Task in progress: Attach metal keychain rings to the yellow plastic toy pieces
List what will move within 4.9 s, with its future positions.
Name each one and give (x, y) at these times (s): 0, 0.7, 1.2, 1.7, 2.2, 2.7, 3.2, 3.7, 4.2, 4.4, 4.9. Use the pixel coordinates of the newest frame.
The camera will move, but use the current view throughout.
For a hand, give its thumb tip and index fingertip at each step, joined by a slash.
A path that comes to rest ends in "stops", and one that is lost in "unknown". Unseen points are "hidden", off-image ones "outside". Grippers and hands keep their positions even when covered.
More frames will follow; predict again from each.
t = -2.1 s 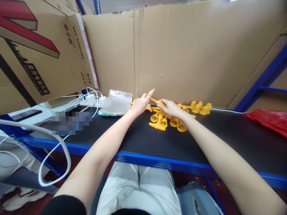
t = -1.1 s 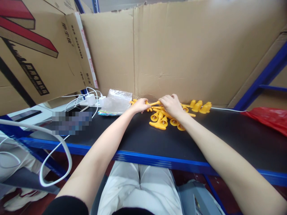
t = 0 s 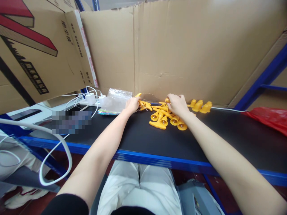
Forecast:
yellow corkscrew T-handle: (137, 97) (139, 101) (139, 101) (141, 102) (141, 102) hidden hidden hidden hidden hidden hidden
yellow bell-shaped plastic sleeve: (168, 100) (216, 95) (213, 109) stops
yellow bell-shaped plastic sleeve: (154, 117) (154, 117) (154, 117) (154, 117) (154, 117) (153, 116) (158, 106) (158, 105) (158, 105) (159, 103) (158, 102)
left hand: (138, 102)/(141, 100) (140, 106)/(142, 102) (141, 108)/(142, 103) (142, 106)/(143, 105) (142, 111)/(146, 111) (143, 112)/(146, 110) (149, 110)/(153, 107) (149, 105)/(149, 102) (150, 106)/(150, 103) (150, 105)/(150, 103) (148, 103)/(149, 101)
right hand: (168, 102)/(167, 99) (209, 96)/(213, 93) (209, 111)/(211, 109) unknown

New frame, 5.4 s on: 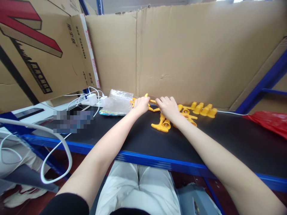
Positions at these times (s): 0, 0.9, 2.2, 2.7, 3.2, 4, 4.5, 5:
yellow corkscrew T-handle: (147, 99) (140, 102) hidden hidden hidden hidden hidden hidden
yellow bell-shaped plastic sleeve: (157, 103) (189, 95) hidden hidden (199, 111) stops
yellow corkscrew T-handle: hidden hidden hidden hidden hidden hidden (166, 95) (151, 105)
yellow bell-shaped plastic sleeve: hidden hidden hidden hidden hidden (185, 109) (175, 99) (161, 105)
left hand: (150, 104)/(149, 102) (142, 109)/(144, 102) (142, 108)/(142, 106) (142, 108)/(143, 108) (143, 110)/(142, 104) (144, 106)/(145, 103) (147, 104)/(151, 96) (149, 107)/(151, 102)
right hand: (159, 104)/(157, 102) (187, 94)/(188, 93) unknown

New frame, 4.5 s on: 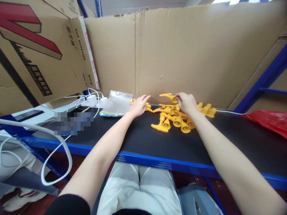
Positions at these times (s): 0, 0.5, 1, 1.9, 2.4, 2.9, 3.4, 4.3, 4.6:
yellow corkscrew T-handle: (165, 96) (150, 105) (146, 105) (148, 105) stops
yellow bell-shaped plastic sleeve: (174, 99) (160, 105) (158, 104) (160, 105) (160, 105) (159, 107) (160, 107) (161, 108) (162, 105)
left hand: (146, 104)/(150, 96) (149, 108)/(151, 102) (147, 106)/(147, 103) (149, 107)/(149, 101) (149, 107)/(149, 101) (149, 110)/(148, 105) stops
right hand: (177, 98)/(175, 97) (166, 103)/(160, 103) (162, 101)/(160, 102) (160, 107)/(160, 106) (161, 105)/(161, 106) (158, 109)/(160, 107) (160, 109)/(161, 107) (161, 110)/(161, 107) (162, 106)/(161, 104)

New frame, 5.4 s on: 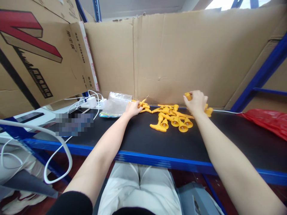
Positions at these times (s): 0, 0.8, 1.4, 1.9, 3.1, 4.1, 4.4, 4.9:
yellow corkscrew T-handle: (140, 105) (141, 103) (137, 98) (139, 100) (143, 101) hidden hidden hidden
yellow bell-shaped plastic sleeve: (188, 96) (202, 110) (201, 112) hidden (201, 112) stops
yellow corkscrew T-handle: hidden hidden hidden hidden (155, 109) (147, 106) stops
yellow bell-shaped plastic sleeve: hidden hidden hidden (165, 110) (164, 109) (158, 107) stops
left hand: (141, 108)/(139, 107) (142, 107)/(141, 105) (140, 106)/(141, 101) (143, 109)/(143, 102) (144, 111)/(145, 105) (148, 109)/(148, 105) stops
right hand: (186, 97)/(188, 95) (201, 111)/(202, 111) (210, 110)/(207, 110) (207, 102)/(203, 102) (164, 110)/(165, 108) (157, 108)/(158, 107) stops

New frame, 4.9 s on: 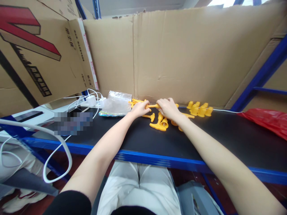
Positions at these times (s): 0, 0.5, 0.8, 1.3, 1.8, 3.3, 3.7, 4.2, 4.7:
yellow corkscrew T-handle: (147, 106) (148, 107) (148, 107) (146, 104) (146, 92) (140, 102) hidden hidden hidden
yellow bell-shaped plastic sleeve: (158, 106) (158, 108) (159, 107) (158, 106) (174, 94) (206, 116) stops
left hand: (149, 109)/(149, 105) (149, 110)/(149, 105) (149, 110)/(149, 105) (147, 107)/(149, 100) (144, 97)/(146, 98) (146, 106)/(143, 104) (147, 105)/(147, 106) (146, 114)/(148, 113) (146, 114)/(148, 113)
right hand: (158, 107)/(158, 106) (156, 110)/(157, 108) (157, 109)/(158, 106) (156, 108)/(157, 106) (170, 95)/(173, 94) (205, 113)/(210, 109) (167, 109)/(167, 107) (162, 114)/(165, 117) (162, 114)/(164, 117)

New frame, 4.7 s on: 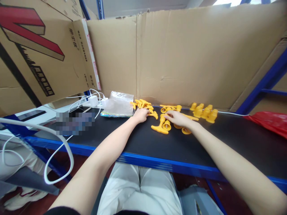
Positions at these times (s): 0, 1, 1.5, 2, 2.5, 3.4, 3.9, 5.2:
yellow corkscrew with bell sleeve: (169, 107) (167, 107) (164, 108) (156, 99) (154, 108) stops
left hand: (148, 115)/(150, 114) (153, 116)/(155, 115) (151, 120)/(155, 117) (150, 104)/(152, 95) (150, 110)/(151, 105) stops
right hand: (165, 116)/(167, 119) (161, 109)/(160, 107) (161, 110)/(163, 106) (164, 103)/(161, 97) (159, 110)/(159, 108) (158, 112)/(158, 110) stops

